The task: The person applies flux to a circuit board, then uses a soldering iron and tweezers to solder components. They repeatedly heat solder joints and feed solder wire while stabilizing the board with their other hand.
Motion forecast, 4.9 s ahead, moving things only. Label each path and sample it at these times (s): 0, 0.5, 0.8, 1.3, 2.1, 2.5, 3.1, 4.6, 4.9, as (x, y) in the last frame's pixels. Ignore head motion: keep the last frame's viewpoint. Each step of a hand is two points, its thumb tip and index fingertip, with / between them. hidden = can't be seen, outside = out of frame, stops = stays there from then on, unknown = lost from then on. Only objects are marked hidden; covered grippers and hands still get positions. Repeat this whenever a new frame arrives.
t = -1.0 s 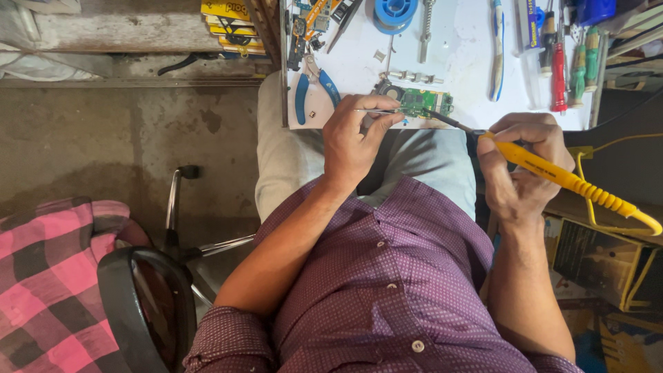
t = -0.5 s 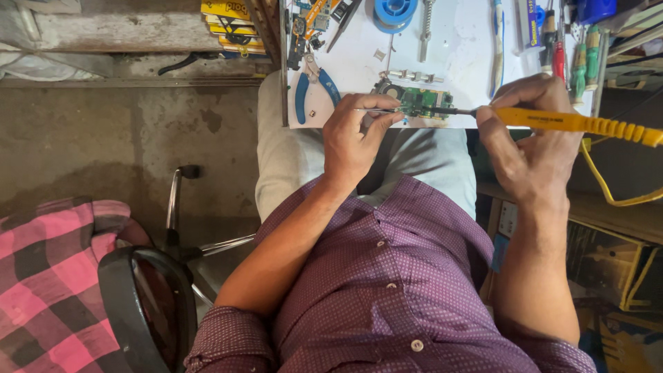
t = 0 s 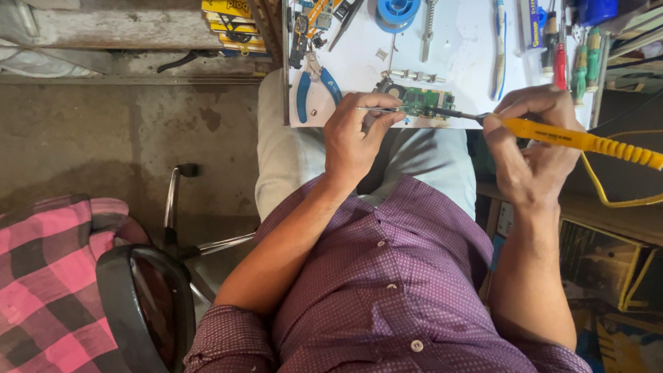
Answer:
yellow soldering iron: (552, 136) (551, 145) (552, 145) (551, 145) (539, 147) (539, 147) (536, 148) (536, 161) (536, 161)
right hand: (492, 119)/(515, 114) (494, 123)/(515, 121) (494, 123)/(514, 120) (493, 125)/(515, 119) (481, 125)/(501, 124) (480, 125)/(499, 126) (482, 125)/(501, 122) (481, 135)/(500, 134) (478, 134)/(497, 136)

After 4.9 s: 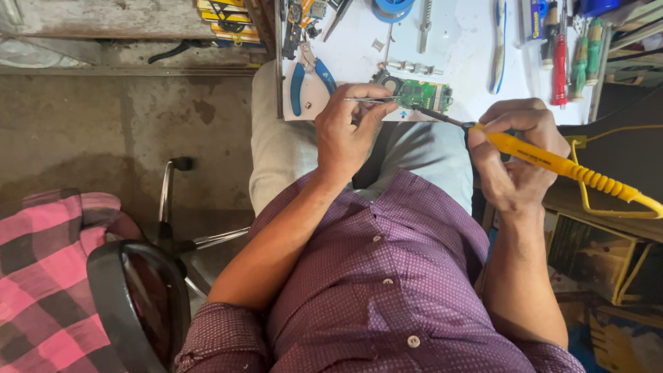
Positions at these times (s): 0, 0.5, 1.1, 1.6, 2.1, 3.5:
yellow soldering iron: (534, 155) (533, 154) (531, 157) (528, 158) (547, 161) (541, 167)
right hand: (476, 128)/(495, 130) (475, 127)/(494, 128) (474, 131)/(492, 126) (474, 130)/(490, 131) (491, 131)/(512, 132) (486, 136)/(506, 136)

